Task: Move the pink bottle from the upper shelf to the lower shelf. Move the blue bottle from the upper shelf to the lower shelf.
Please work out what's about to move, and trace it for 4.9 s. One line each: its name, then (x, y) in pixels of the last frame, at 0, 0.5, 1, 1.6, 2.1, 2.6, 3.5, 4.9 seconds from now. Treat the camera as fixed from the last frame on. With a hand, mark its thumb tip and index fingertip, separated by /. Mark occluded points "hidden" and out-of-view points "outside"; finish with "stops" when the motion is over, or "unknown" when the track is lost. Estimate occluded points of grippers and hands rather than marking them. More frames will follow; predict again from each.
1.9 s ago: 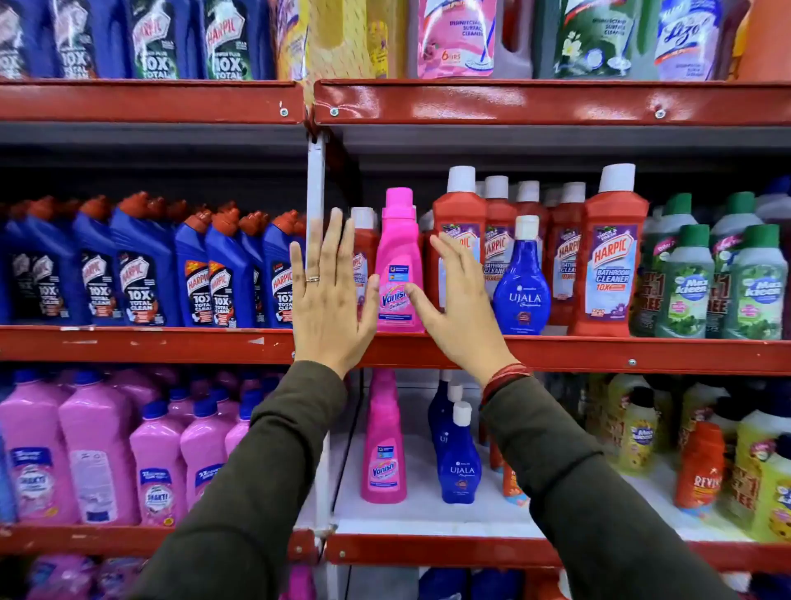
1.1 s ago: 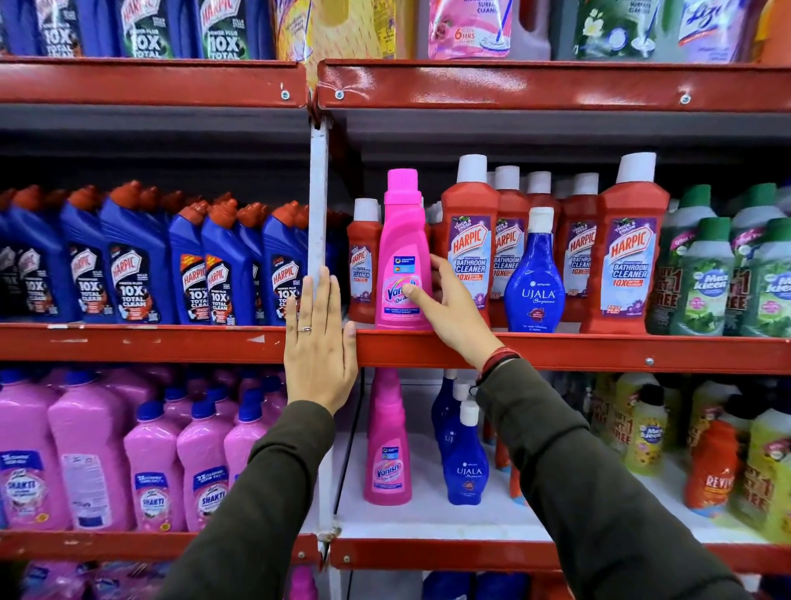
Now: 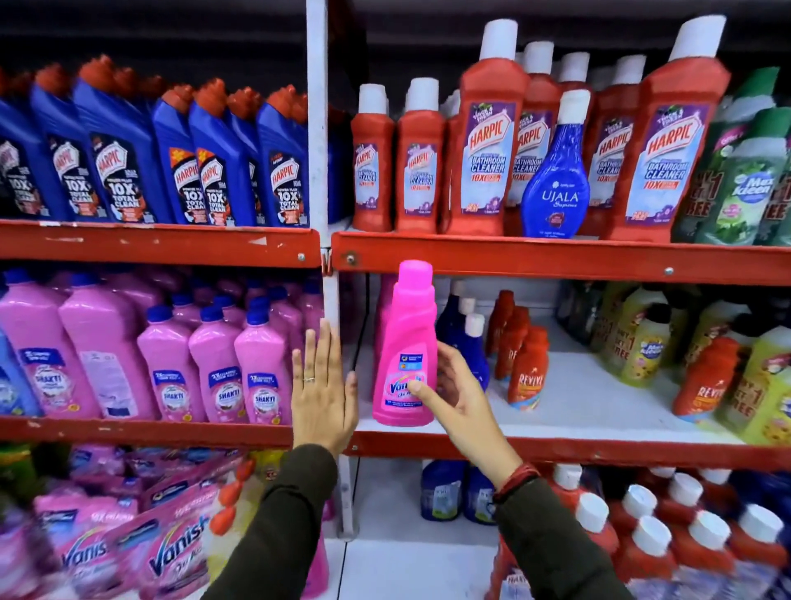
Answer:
pink Vanish bottle: (407, 350) (394, 365) (392, 372) (422, 379) stops
blue Ujala bottle: (559, 179) (559, 179) (559, 179) (559, 179) (559, 179) (558, 182) (594, 154) (481, 389)
left hand: (345, 370)/(325, 327) (359, 400)/(340, 360) (356, 400)/(337, 362) (360, 401)/(341, 361) (442, 273)/(431, 221) (462, 213)/(441, 170) (464, 214)/(443, 169) (446, 425)/(431, 385)
right hand: (412, 381)/(424, 344) (396, 394)/(408, 363) (396, 400)/(408, 370) (416, 387)/(433, 358) (531, 265)/(564, 226) (571, 191)/(575, 164) (607, 161)/(612, 130) (487, 399)/(488, 370)

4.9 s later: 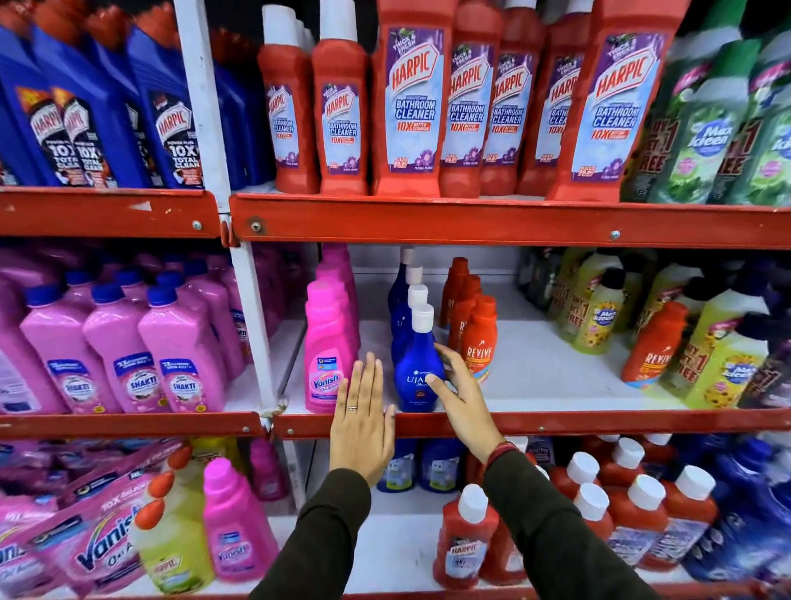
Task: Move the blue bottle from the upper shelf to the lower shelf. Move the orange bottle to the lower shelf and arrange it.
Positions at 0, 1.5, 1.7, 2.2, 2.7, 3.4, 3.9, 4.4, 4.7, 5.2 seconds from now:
blue Ujala bottle: (419, 367) (446, 359) stops
orange Revive bottle: (654, 346) (654, 346) (660, 343) (641, 344) (524, 356) (496, 364) (499, 369) (495, 365) stops
left hand: (385, 405)/(371, 364) (445, 389)/(433, 345) (441, 387)/(428, 347) (440, 389)/(427, 346) (441, 387)/(427, 345) (442, 388)/(428, 345) (471, 398)/(464, 349) (481, 368)/(470, 358) (482, 368)/(468, 354) (407, 377)/(399, 355)
right hand: (428, 376)/(431, 345) (609, 355)/(632, 332) (652, 347)/(688, 329) (640, 330)/(660, 318) (520, 335)/(542, 324) (481, 344)/(510, 330) (537, 361)/(517, 349) (528, 364)/(500, 363) (530, 363)/(509, 357) (464, 382)/(453, 361)

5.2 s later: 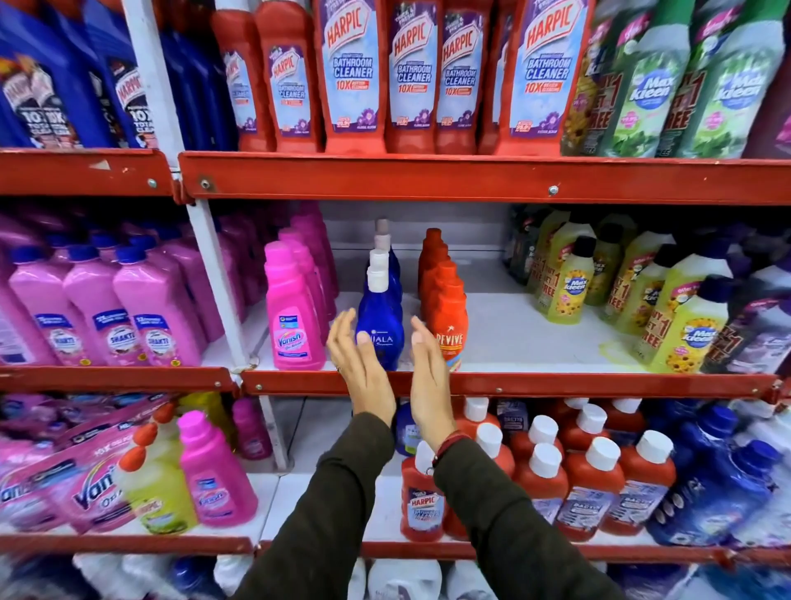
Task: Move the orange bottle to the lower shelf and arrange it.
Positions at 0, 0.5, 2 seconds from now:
left hand: (358, 331)/(356, 313) (356, 325)/(364, 323) (278, 323)/(288, 322)
right hand: (414, 337)/(409, 319) (398, 328)/(389, 321) (315, 325)/(302, 328)

